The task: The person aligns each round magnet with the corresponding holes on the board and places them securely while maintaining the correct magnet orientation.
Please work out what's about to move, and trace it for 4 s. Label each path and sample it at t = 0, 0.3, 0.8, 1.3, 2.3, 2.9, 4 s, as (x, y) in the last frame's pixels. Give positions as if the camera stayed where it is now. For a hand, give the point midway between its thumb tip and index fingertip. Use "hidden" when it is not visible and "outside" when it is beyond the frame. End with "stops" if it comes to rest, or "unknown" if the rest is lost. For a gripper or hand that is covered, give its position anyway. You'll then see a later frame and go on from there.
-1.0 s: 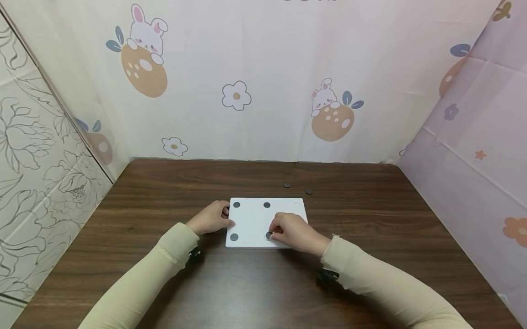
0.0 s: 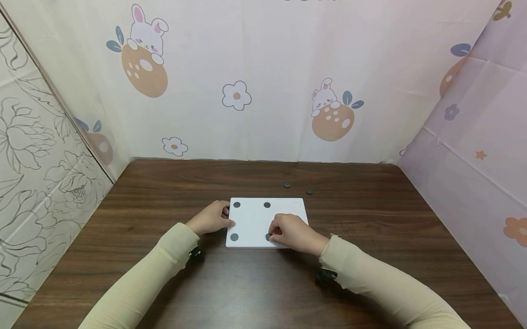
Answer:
right hand: (278, 238) (278, 238) (277, 238) (280, 228) (310, 186) (318, 186) (319, 192)

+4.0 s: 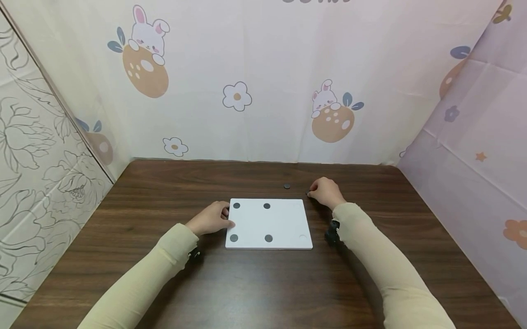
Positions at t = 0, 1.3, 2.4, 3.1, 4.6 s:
round dark gray magnet: (310, 194) (306, 191) (296, 200) (296, 205) (296, 206)
right hand: (319, 193) (314, 190) (305, 202) stops

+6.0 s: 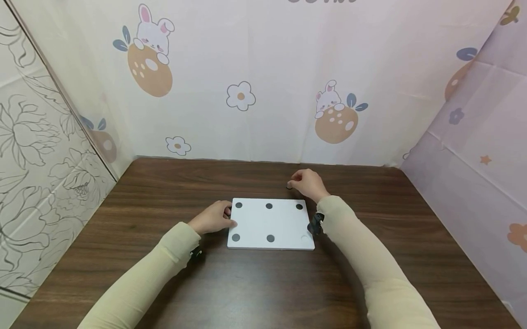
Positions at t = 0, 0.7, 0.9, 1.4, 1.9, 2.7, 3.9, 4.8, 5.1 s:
round dark gray magnet: (289, 187) (289, 187) (289, 188) (288, 188) (289, 189) (290, 192) (297, 209) (303, 224) (305, 230)
right hand: (298, 182) (298, 186) (298, 187) (298, 187) (298, 189) (300, 190) (306, 212) (313, 226) (315, 232)

